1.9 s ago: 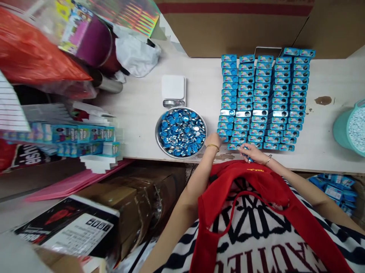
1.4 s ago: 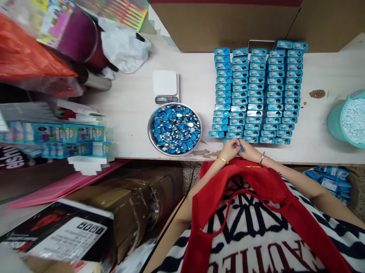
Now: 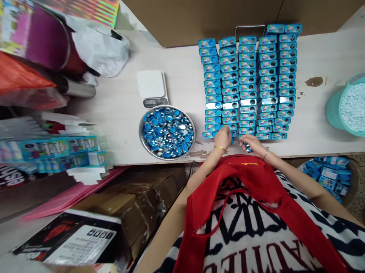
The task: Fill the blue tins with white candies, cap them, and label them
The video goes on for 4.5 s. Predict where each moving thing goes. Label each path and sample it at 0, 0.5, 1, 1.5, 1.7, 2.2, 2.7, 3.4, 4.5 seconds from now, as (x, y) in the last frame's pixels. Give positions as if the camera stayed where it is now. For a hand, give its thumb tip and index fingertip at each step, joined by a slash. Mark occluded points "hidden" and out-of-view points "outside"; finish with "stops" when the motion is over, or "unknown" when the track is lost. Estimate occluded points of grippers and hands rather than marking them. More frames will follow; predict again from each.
handful of blue caps: (246, 146) (248, 142) (247, 141) (247, 139) (248, 137) (247, 137) (246, 137) (247, 136) (249, 128)
left hand: (230, 134)/(230, 133) (235, 132)/(231, 134) (236, 131)/(235, 131) (234, 127)/(228, 128) (243, 131)/(241, 130) (233, 124)/(234, 125) (232, 118)/(229, 119) (237, 122)/(239, 124) (246, 123)/(248, 122)
right hand: (240, 138)/(241, 140) (245, 128)/(241, 136) (243, 130)/(241, 134) (245, 129)/(241, 130) (245, 129)/(242, 126) (244, 128)/(241, 124) (245, 121)/(239, 128) (245, 123)/(241, 129) (251, 109)/(242, 120)

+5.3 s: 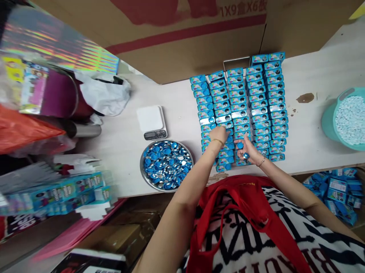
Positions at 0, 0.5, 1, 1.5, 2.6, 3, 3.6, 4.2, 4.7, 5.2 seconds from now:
handful of blue caps: (244, 155) (244, 147) (245, 143) (247, 139) (243, 142) (241, 138) (241, 135) (239, 136) (238, 125) (236, 128)
left hand: (231, 132)/(226, 133) (240, 139)/(241, 137) (226, 123)/(228, 121) (237, 106)/(238, 105) (229, 124)/(224, 127) (240, 130)/(239, 131) (226, 118)/(223, 119) (239, 130)/(239, 131) (227, 111)/(227, 111) (227, 111)/(220, 112)
right hand: (245, 133)/(236, 142) (247, 125)/(233, 135) unknown

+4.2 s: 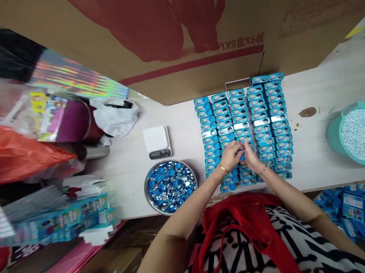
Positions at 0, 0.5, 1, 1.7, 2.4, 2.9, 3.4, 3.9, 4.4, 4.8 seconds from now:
handful of blue caps: (243, 157) (242, 145) (240, 148) (239, 145) hidden hidden hidden hidden hidden hidden
left hand: (243, 149)/(243, 151) (230, 130)/(230, 130) (230, 129)/(223, 129) (229, 128)/(229, 128) (236, 127)/(234, 127) (225, 116)/(223, 116) (230, 114)/(223, 114) (168, 212)/(166, 208) (193, 211)/(196, 209) (193, 207)/(196, 204)
right hand: (246, 137)/(234, 144) (246, 130)/(236, 134) (244, 133)/(235, 136) (242, 127)/(235, 130) (246, 124)/(245, 115) (239, 122)/(245, 111) (230, 140)/(233, 125) (204, 177)/(202, 159) (155, 194)/(148, 177) (160, 189)/(158, 186)

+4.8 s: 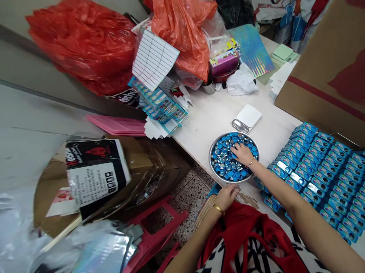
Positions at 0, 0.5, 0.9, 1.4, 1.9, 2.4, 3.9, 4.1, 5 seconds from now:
handful of blue and silver caps: hidden (246, 151) (246, 165) (285, 201) (334, 204) (336, 189) (336, 176) (335, 175) (341, 170)
left hand: (237, 190)/(238, 190) (240, 182)/(240, 181) (241, 171)/(237, 165) (277, 188)/(275, 186) (317, 150)/(317, 150) (312, 150)/(309, 148) (313, 146)/(307, 141) (322, 149)/(317, 144) (317, 140)/(309, 135)
right hand: (232, 154)/(230, 150) (240, 147)/(239, 146) (243, 159)/(243, 159) (289, 190)/(284, 189) (343, 194)/(331, 193) (345, 180)/(330, 180) (342, 166)/(331, 165) (342, 165)/(332, 165) (352, 163)/(337, 161)

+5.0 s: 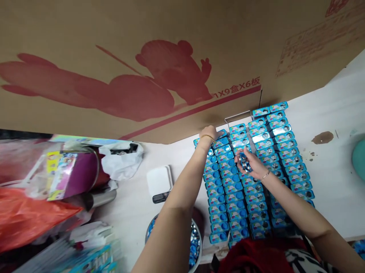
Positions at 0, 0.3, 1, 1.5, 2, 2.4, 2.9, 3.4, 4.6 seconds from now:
handful of blue and silver caps: (245, 163) (248, 165) (259, 157) (257, 162) (263, 161) (261, 167) (263, 171) (270, 176) (269, 179)
left hand: (224, 133)/(216, 134) (243, 150)/(241, 148) (243, 129)/(234, 127) (251, 149)/(253, 149) (244, 135)/(236, 134) (259, 155)/(256, 151) (244, 141)/(240, 142) (256, 154)/(254, 152) (247, 149)/(242, 151)
right hand: (245, 147)/(238, 153) (247, 146)/(240, 156) (255, 144)/(251, 148) (257, 145)/(253, 152) (264, 145)/(256, 151) (262, 148)/(256, 159) (261, 158)/(254, 157) (265, 162)/(259, 162) (265, 167)/(259, 164)

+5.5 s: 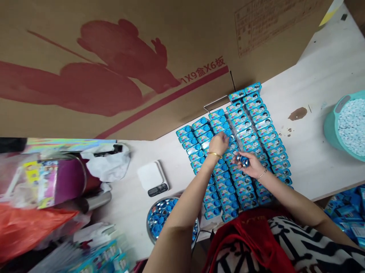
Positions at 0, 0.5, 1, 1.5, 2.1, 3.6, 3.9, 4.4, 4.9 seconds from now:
handful of blue and silver caps: (244, 161) (246, 159) (245, 165) (247, 162) (247, 168) (253, 174) (257, 176) (258, 182) hidden
left hand: (228, 139)/(228, 140) (232, 139)/(227, 138) (238, 154)/(237, 154) (233, 145)/(226, 145) (235, 153)/(234, 156) (244, 165)/(243, 166) (237, 159)/(236, 159) (243, 159)/(239, 160) (252, 184)/(252, 182)
right hand: (238, 152)/(237, 154) (242, 152)/(242, 150) (243, 155)/(242, 153) (247, 154)/(245, 154) (246, 160)/(245, 160) (252, 163)/(249, 166) (257, 166)/(251, 166) (257, 170)/(250, 166) (251, 176)/(246, 169)

